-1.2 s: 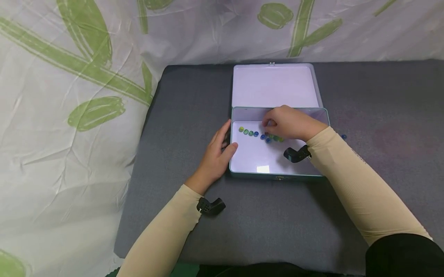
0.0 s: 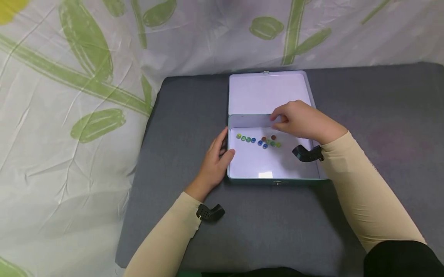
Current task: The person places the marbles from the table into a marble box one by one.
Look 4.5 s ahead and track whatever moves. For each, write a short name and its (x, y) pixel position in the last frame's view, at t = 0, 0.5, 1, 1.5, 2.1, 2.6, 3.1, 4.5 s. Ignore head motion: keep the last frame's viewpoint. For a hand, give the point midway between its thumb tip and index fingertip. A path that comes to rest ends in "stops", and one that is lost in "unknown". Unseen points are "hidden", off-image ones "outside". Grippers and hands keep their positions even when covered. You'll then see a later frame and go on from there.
blue glass marble: hidden hidden hidden (338, 141) (338, 141) (338, 141) (338, 140) (324, 123)
right hand: (269, 125) (281, 126) (298, 125) (315, 123) (327, 130) (332, 139) (334, 140) (319, 126)

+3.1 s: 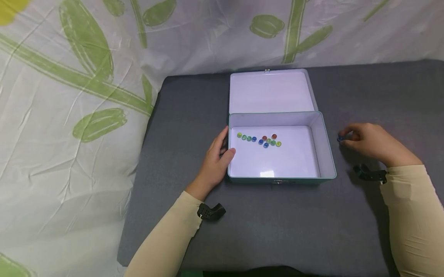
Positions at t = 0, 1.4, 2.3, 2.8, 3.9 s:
blue glass marble: (340, 138) (326, 121) (283, 117) (268, 122) (263, 138)
right hand: (336, 138) (320, 125) (280, 121) (265, 126) (262, 140)

